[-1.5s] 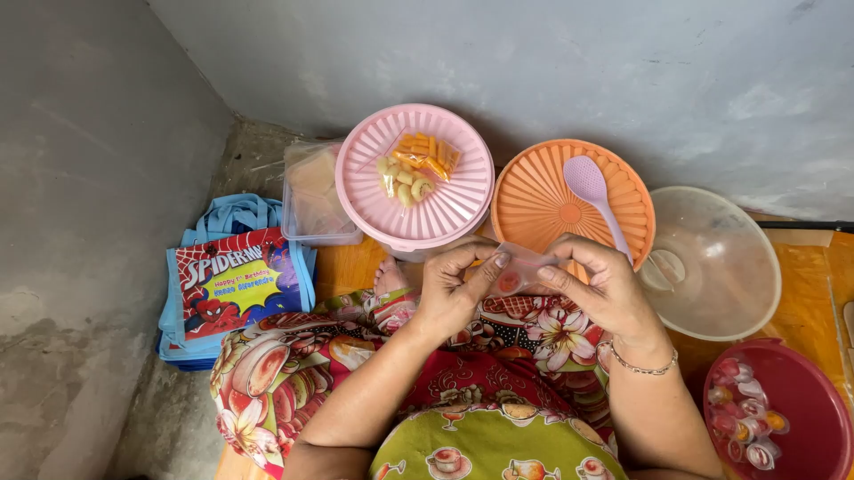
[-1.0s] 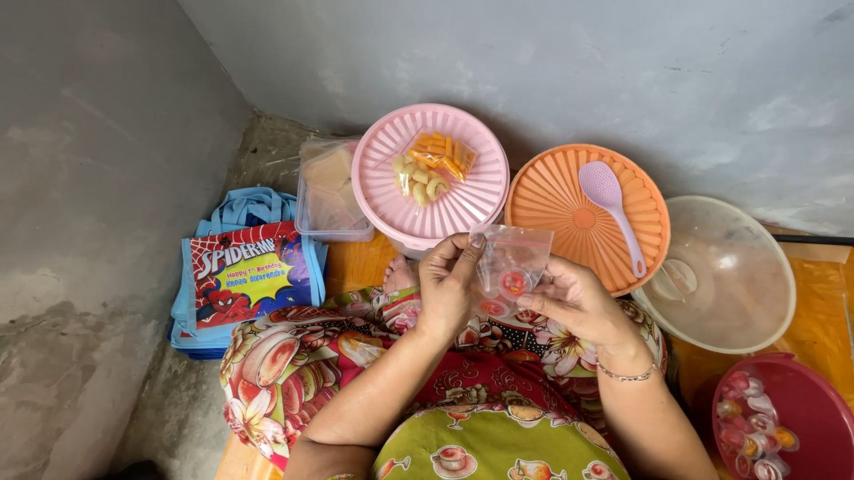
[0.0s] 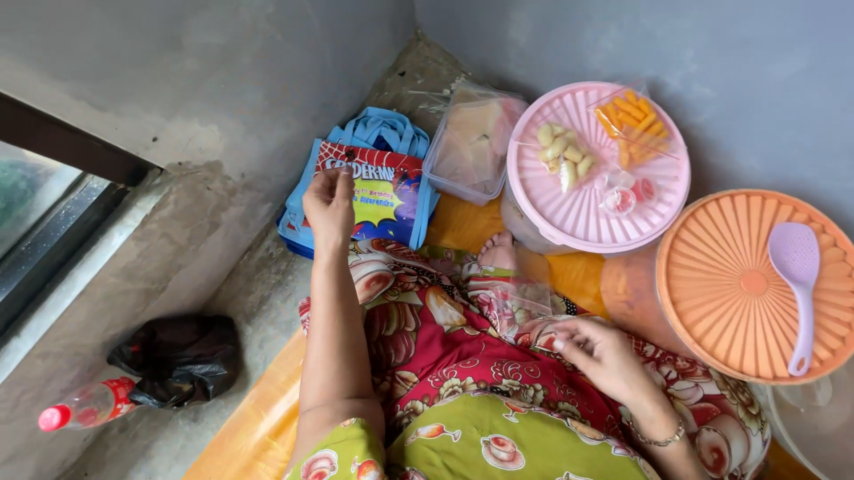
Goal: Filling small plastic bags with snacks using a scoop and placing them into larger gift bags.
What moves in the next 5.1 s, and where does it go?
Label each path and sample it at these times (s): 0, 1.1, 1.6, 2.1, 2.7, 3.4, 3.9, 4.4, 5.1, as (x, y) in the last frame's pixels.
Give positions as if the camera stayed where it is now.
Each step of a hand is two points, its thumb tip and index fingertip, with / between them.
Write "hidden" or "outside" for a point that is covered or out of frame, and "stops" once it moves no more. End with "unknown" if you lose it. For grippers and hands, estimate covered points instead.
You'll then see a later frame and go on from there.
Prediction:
blue Spider-Man gift bag: (372, 196) (358, 195) (363, 170) (604, 304) (608, 348) (654, 359) (621, 347) (650, 345) (623, 346)
left hand: (346, 169)/(349, 171) (407, 181)/(394, 164) (345, 179)/(344, 190) (575, 378)/(568, 363) (662, 430)/(661, 327) (580, 339)/(619, 306) (594, 373)/(630, 315) (638, 421)/(644, 360) (587, 322)/(610, 315)
right hand: (556, 344)/(553, 327) (562, 322)/(557, 322) (561, 324)/(556, 321) (633, 364)/(623, 306) (605, 405)/(614, 397) (758, 411)/(768, 398) (595, 333)/(602, 306) (647, 437)/(630, 404) (610, 376)/(653, 325)

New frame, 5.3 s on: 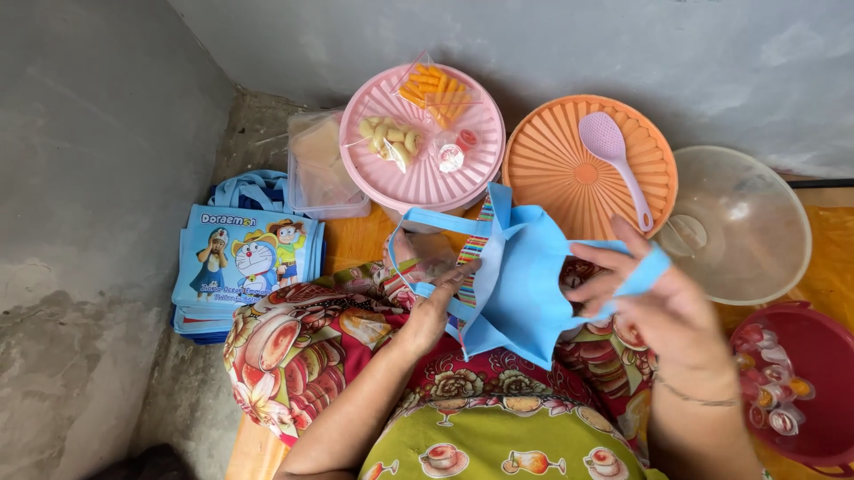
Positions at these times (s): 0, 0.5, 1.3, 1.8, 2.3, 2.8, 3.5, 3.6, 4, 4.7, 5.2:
small clear bag of red jelly candies: (455, 149) (455, 149) (449, 146) (491, 237) (458, 313) hidden hidden hidden hidden hidden hidden
small clear bag of orange snack sticks: (435, 91) (435, 91) (435, 91) (435, 91) (435, 91) (437, 71) (480, 262) (475, 260) (477, 281) stops
small clear bag of pale puffed snacks: (388, 139) (388, 139) (388, 139) (388, 139) (388, 139) (388, 139) (388, 139) (388, 139) (380, 128) (459, 248) (467, 284)
blue Spider-Man gift bag: (510, 280) (512, 274) (500, 282) (500, 277) (477, 270) (462, 266) (473, 281) (470, 277) (460, 279) (463, 283) (485, 285)
left hand: (452, 278)/(478, 260) (460, 289)/(475, 264) (480, 297)/(489, 277) (458, 278)/(464, 254) (432, 281)/(440, 252) (425, 280)/(433, 254) (433, 288)/(437, 251) (430, 288)/(435, 252) (421, 287)/(429, 255) (423, 281)/(433, 252) (424, 302)/(425, 265)
right hand: (610, 309)/(618, 230) (605, 298)/(615, 279) (446, 165)/(461, 125) (488, 255)/(488, 218) (462, 159)/(461, 134) (437, 94)/(451, 53) (469, 282)/(494, 245) (464, 286)/(490, 251) (386, 147)/(388, 108) (459, 250)/(458, 219) (472, 335)/(463, 272)

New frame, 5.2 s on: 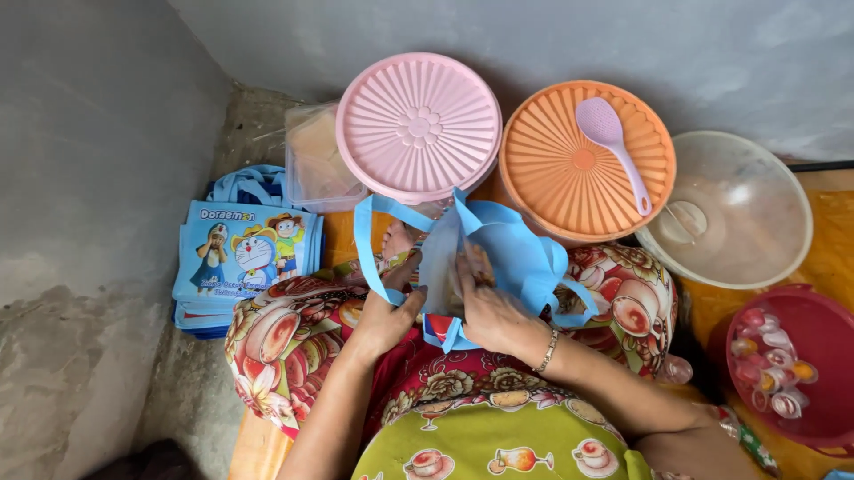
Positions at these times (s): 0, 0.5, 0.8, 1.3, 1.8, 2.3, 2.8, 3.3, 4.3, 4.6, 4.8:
blue Spider-Man gift bag: (483, 271) (480, 273) (485, 270) (484, 271) (481, 272) (483, 269) (486, 268) (486, 268) (461, 271) stops
small clear pinkish drink cup: (675, 369) (675, 369) (675, 369) (675, 369) (675, 369) (675, 369) (675, 369) (602, 328) (438, 237) hidden hidden
left hand: (422, 289)/(422, 253) (411, 287)/(425, 246) (418, 289)/(427, 252) (431, 305)/(439, 258) (436, 301)/(431, 258) (439, 296)/(433, 259) (440, 293)/(436, 257) (445, 291)/(443, 256) (397, 294)/(402, 261) (396, 298)/(404, 277) (393, 309)/(408, 251)
right hand: (471, 322)/(461, 259) (688, 277)/(692, 264) (826, 343)/(851, 351) (685, 289)/(693, 269) (724, 225)/(732, 219) (653, 226)/(684, 204) (696, 229)/(706, 220) (651, 373)/(649, 356) (459, 268)/(445, 228) (489, 312)/(487, 249) (526, 293)/(526, 251)

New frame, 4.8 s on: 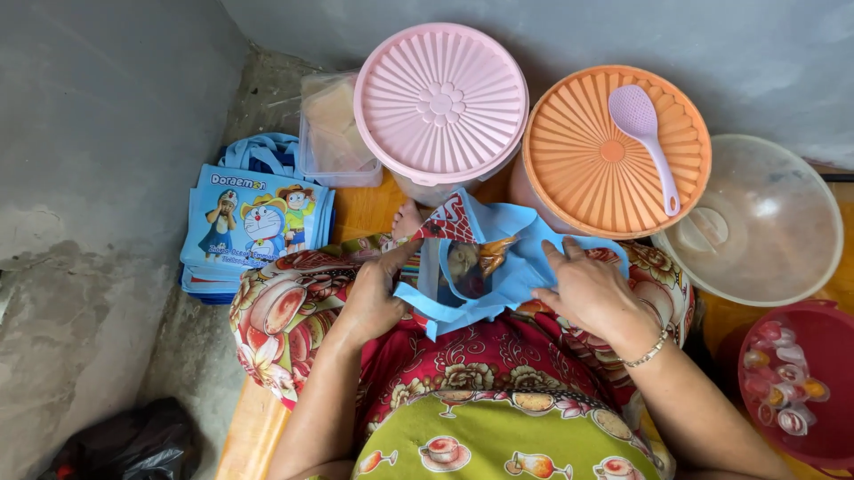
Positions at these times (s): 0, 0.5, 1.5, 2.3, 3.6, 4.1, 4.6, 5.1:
small clear bag of orange snack sticks: (495, 252) (495, 252) (481, 63) (486, 99) hidden hidden hidden hidden
small clear bag of pale puffed snacks: (462, 260) (462, 260) hidden (442, 115) hidden hidden hidden hidden
blue Spider-Man gift bag: (478, 263) (472, 264) (477, 90) (469, 102) (441, 80) (484, 95) (499, 112) (487, 118)
left hand: (405, 298)/(424, 240) (404, 268)/(414, 242) (352, 113)/(385, 40) outside (454, 81)/(441, 33) (411, 96)/(386, 33) (428, 98)/(396, 65) (417, 90)/(395, 78)
right hand: (541, 293)/(544, 249) (531, 273)/(553, 278) (580, 82)/(630, 111) (682, 15)/outside (443, 50)/(447, 44) (462, 38)/(451, 25) (632, 62)/outside (567, 65)/(581, 28)

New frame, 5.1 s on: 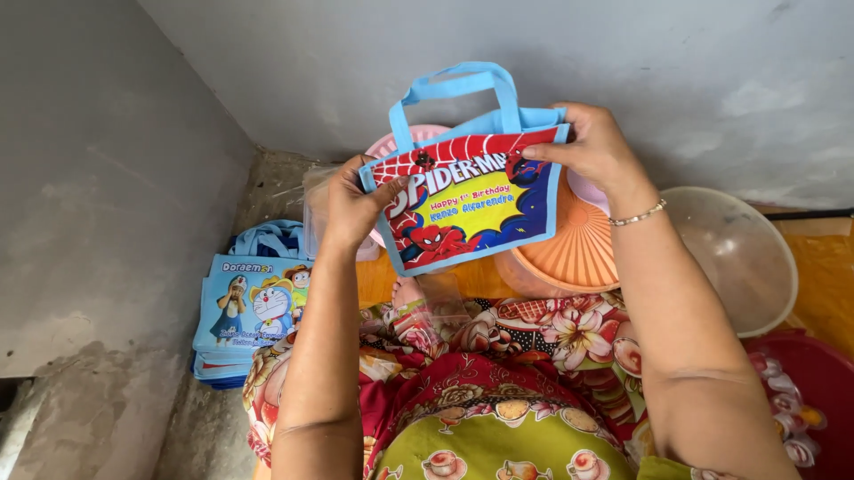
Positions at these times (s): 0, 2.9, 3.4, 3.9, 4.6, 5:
left hand: (406, 181)/(388, 173) (448, 255)/(449, 243) (323, 245)/(319, 238) (286, 265)/(281, 262) (339, 225)/(318, 213) (328, 230)/(330, 224)

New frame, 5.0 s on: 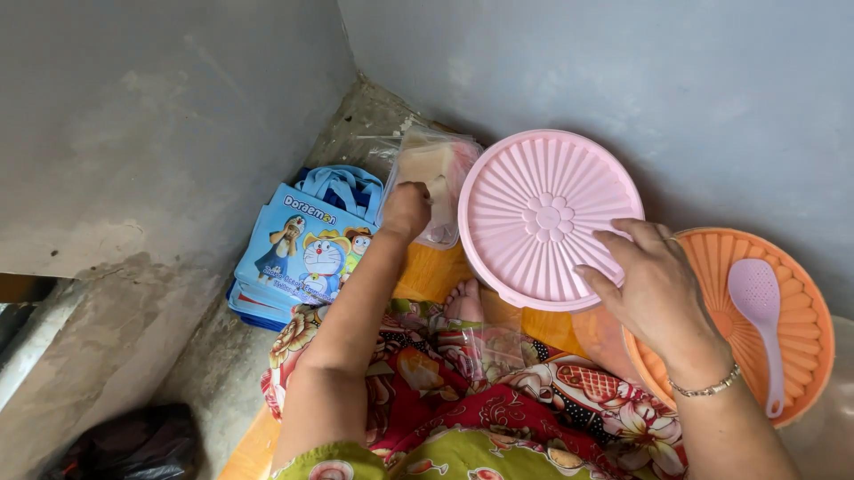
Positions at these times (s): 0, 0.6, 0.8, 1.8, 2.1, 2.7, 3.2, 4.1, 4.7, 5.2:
empty clear plastic bag: hidden (495, 290) (488, 303) (433, 348) (456, 360) (469, 355) (567, 316) (573, 351) (526, 343) (516, 302)
round pink ribbed lid: (550, 219) (550, 219) (550, 219) (551, 217) (554, 220) (653, 267) (655, 281) (783, 354) stops
lilac plastic scoop: (761, 315) (761, 315) (761, 315) (761, 315) (761, 315) (761, 315) (796, 309) (648, 339) (582, 292) (575, 252)
left hand: (422, 204)/(425, 197) (474, 311)/(481, 244) (493, 331)/(481, 269) (451, 337)/(445, 327) (473, 348)/(466, 340) (490, 339)/(486, 326) (585, 305)/(573, 302) (591, 359)/(576, 319) (515, 347)/(496, 342) (504, 321)/(488, 311)
right hand: (584, 272)/(594, 237) (502, 255)/(486, 246) (501, 276)/(503, 276) (525, 307)/(527, 286) (532, 298)/(533, 294) (627, 361)/(636, 342) (798, 348)/(794, 344) (634, 368)/(652, 353) (566, 332)/(592, 337) (551, 296)/(567, 291)

